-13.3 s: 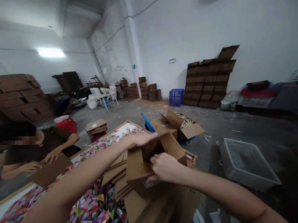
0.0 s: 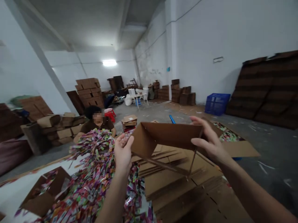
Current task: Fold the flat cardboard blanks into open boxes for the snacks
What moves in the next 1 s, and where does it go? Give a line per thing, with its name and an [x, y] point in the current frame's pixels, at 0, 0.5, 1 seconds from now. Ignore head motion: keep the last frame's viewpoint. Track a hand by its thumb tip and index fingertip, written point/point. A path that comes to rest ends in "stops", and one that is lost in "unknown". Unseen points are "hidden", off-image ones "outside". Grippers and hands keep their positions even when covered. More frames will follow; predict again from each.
brown cardboard box with white label: [167, 146] [174, 159] [170, 159]
left hand: [132, 136]/[126, 134] [158, 141]/[154, 151] [166, 143]/[162, 153]
right hand: [191, 136]/[190, 119] [177, 145]/[182, 129] [175, 156]/[174, 141]

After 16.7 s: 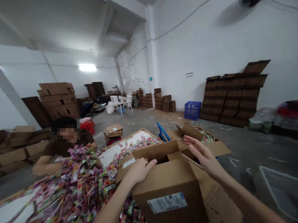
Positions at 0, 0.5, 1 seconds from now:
brown cardboard box with white label: [165, 185] [172, 184] [177, 199]
left hand: [155, 158]/[147, 172] [163, 140]/[161, 142] [178, 170]/[166, 165]
right hand: [186, 146]/[179, 139] [166, 200]/[170, 181] [158, 204]/[164, 184]

